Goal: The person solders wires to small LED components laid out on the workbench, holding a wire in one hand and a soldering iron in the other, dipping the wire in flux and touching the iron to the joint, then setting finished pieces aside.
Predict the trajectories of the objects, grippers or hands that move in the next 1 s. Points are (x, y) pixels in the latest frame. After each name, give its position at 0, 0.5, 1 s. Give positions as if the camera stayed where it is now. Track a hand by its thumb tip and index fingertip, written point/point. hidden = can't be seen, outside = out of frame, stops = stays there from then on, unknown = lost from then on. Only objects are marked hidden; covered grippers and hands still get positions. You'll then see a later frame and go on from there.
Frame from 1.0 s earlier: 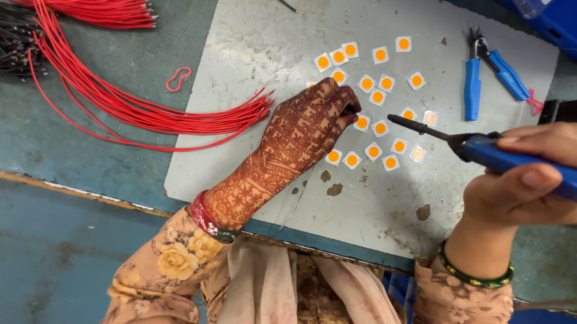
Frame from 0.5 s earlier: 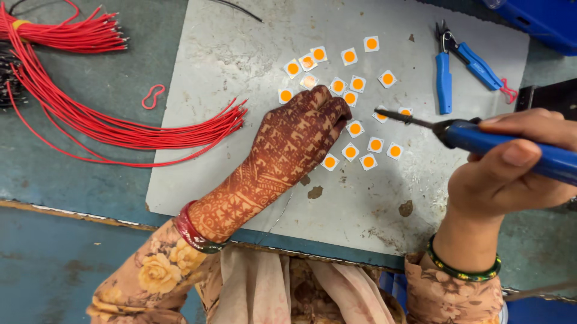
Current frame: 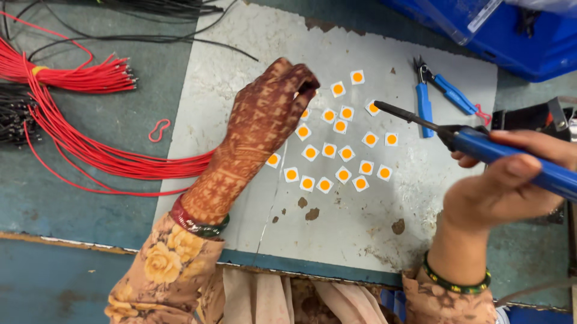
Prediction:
blue soldering iron: (482, 148) (403, 81) (399, 81)
left hand: (312, 89)/(311, 81) (277, 85)/(272, 72) (289, 78)/(284, 66)
right hand: (522, 174)/(504, 142) (396, 80)/(405, 71) (389, 78)/(395, 71)

